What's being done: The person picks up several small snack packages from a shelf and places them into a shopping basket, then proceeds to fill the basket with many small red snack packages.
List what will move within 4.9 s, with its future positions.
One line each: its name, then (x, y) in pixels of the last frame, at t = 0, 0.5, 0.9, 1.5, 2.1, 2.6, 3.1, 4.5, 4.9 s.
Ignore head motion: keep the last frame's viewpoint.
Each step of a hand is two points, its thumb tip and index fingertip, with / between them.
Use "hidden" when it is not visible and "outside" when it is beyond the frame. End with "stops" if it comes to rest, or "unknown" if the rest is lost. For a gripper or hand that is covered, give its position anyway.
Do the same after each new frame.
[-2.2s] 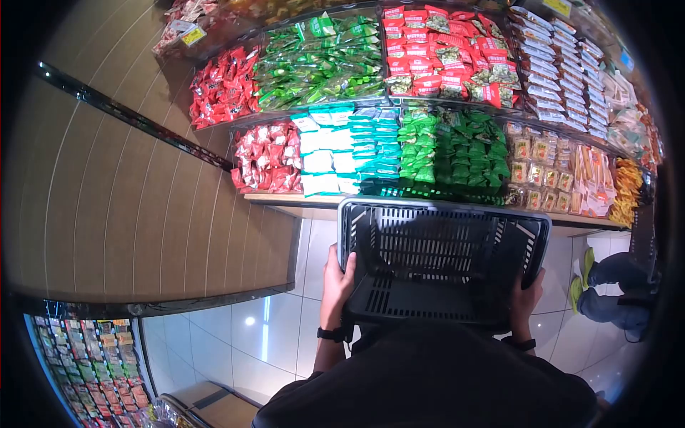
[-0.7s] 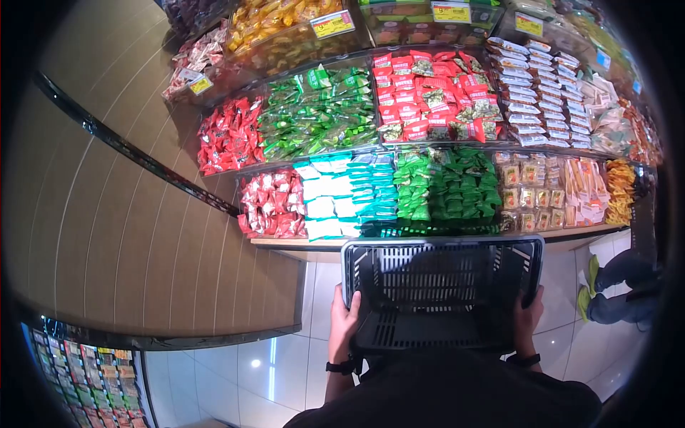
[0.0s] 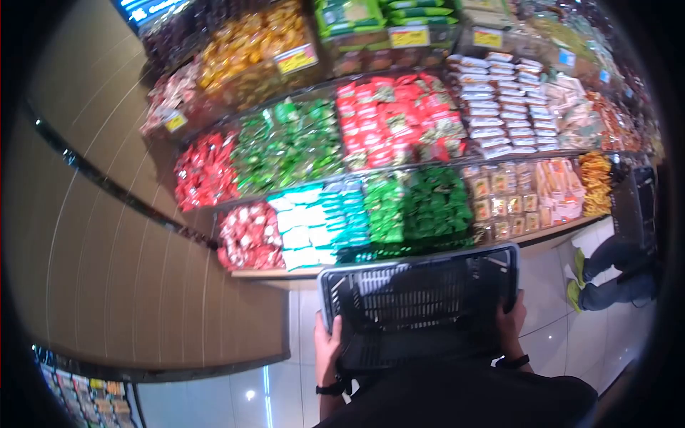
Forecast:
black plastic shopping basket: (420, 308) (421, 304) (420, 304) (420, 305) (417, 314) (393, 320) (390, 320) (413, 313) (415, 310)
small red snack packet: hidden hidden hidden hidden hidden (432, 139) (433, 136) (449, 118) (449, 70)
right hand: (503, 298)/(515, 292) (502, 298)/(511, 296) (502, 299)/(511, 296) (502, 299)/(512, 296) (460, 208)/(454, 180) (433, 158)/(426, 138) (432, 150)/(431, 130) (440, 123)/(448, 105) (439, 92)/(449, 73)

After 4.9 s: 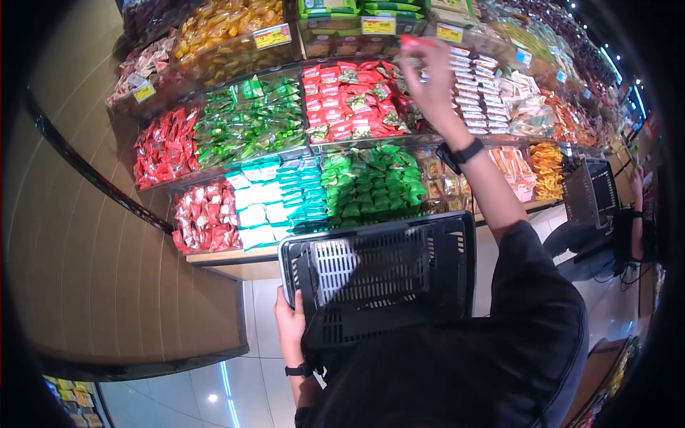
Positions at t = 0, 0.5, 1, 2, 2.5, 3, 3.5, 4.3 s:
black plastic shopping basket: (377, 280) (376, 281) (380, 275) (388, 269) (388, 270) (385, 264) (388, 279) (377, 282)
small red snack packet: hidden hidden hidden (313, 132) (309, 112) (387, 299) (389, 290) (389, 290)
left hand: (298, 292)/(292, 290) (299, 291)/(289, 290) (318, 194)/(309, 165) (328, 125)/(328, 124) (317, 101)/(319, 100) (390, 290)/(394, 284) (350, 273)/(349, 262) (302, 306)/(284, 292)
right hand: (402, 70)/(413, 54) (451, 202)/(455, 179) (464, 252)/(474, 237) (466, 253)/(474, 240) (465, 252)/(473, 240) (464, 253)/(472, 241) (419, 202)/(428, 164) (322, 141)/(309, 102)

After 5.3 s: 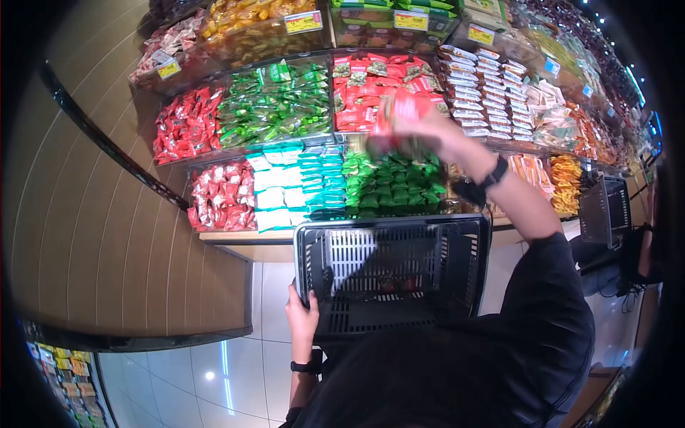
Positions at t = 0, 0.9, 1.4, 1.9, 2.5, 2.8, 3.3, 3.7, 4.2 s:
handful of red snack packets: (398, 124) (368, 283) (368, 283) (368, 283) (368, 283) hidden hidden hidden hidden
handful of red snack packets: hidden hidden (398, 101) (393, 91) (410, 91) (374, 282) hidden hidden hidden
right hand: (384, 131)/(379, 118) (382, 129)/(378, 83) (383, 132)/(376, 85) (386, 106)/(379, 79) (401, 98)/(396, 74) (382, 296)/(373, 270) (398, 117)/(403, 86) (396, 103)/(401, 63) (406, 88)/(407, 67)

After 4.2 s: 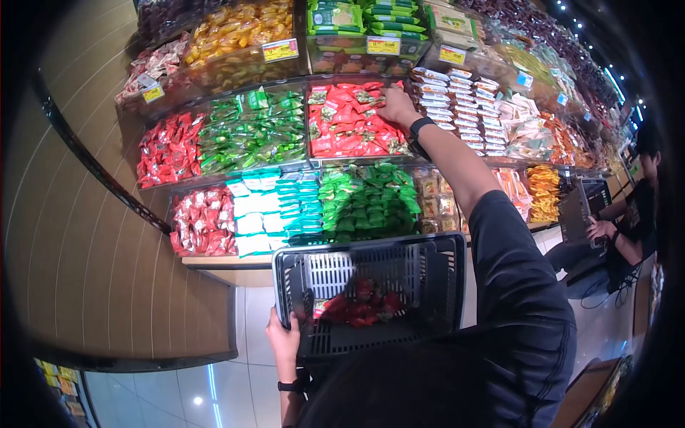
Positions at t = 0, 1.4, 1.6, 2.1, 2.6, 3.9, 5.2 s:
handful of red snack packets: hidden (409, 139) (404, 138) (397, 136) (400, 129) (373, 291) hidden
right hand: (380, 112)/(381, 91) (363, 275)/(350, 249) (388, 154)/(395, 128) (375, 151)/(388, 122) (393, 136)/(397, 124) (373, 299)/(367, 290) (343, 130)/(315, 107)

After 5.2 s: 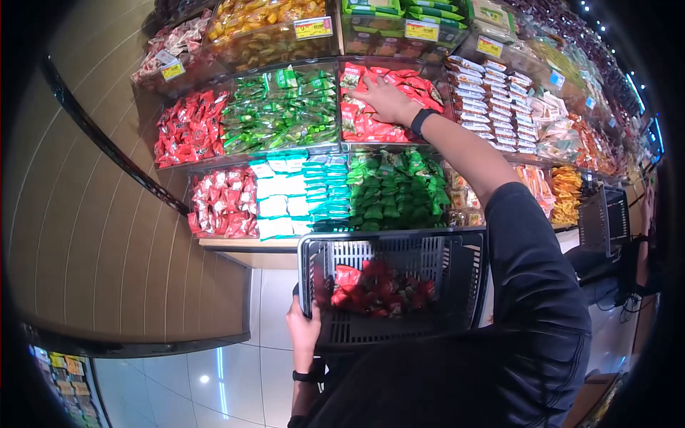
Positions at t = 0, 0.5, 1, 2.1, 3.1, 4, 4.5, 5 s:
handful of red snack packets: (377, 96) (391, 69) (389, 275) hidden hidden hidden hidden hidden
handful of red snack packets: hidden hidden hidden (360, 87) (421, 147) hidden hidden hidden
right hand: (375, 114)/(347, 89) (384, 71)/(385, 54) (388, 288)/(372, 267) (354, 112)/(342, 75) (417, 154)/(407, 119) (385, 145)/(380, 107) (352, 145)/(342, 110) (352, 146)/(341, 111)

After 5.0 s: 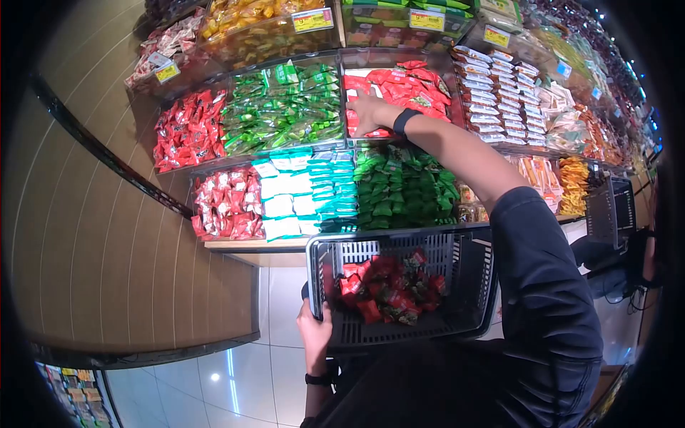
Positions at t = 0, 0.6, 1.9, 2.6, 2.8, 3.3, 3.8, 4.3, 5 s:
handful of red snack packets: (359, 113) (409, 108) hidden hidden hidden hidden hidden hidden hidden
handful of red snack packets: hidden hidden (396, 111) (433, 215) (404, 283) hidden hidden hidden hidden
left hand: (324, 304)/(317, 303) (325, 305)/(317, 304) (323, 289)/(314, 282) (323, 306)/(317, 303) stops
right hand: (358, 142)/(345, 105) (400, 117)/(394, 104) (389, 135)/(387, 101) (432, 231)/(415, 203) (406, 304)/(398, 266) (405, 113)/(428, 71) (404, 108)/(427, 73) (432, 65)/(437, 66) (413, 253)/(409, 208)

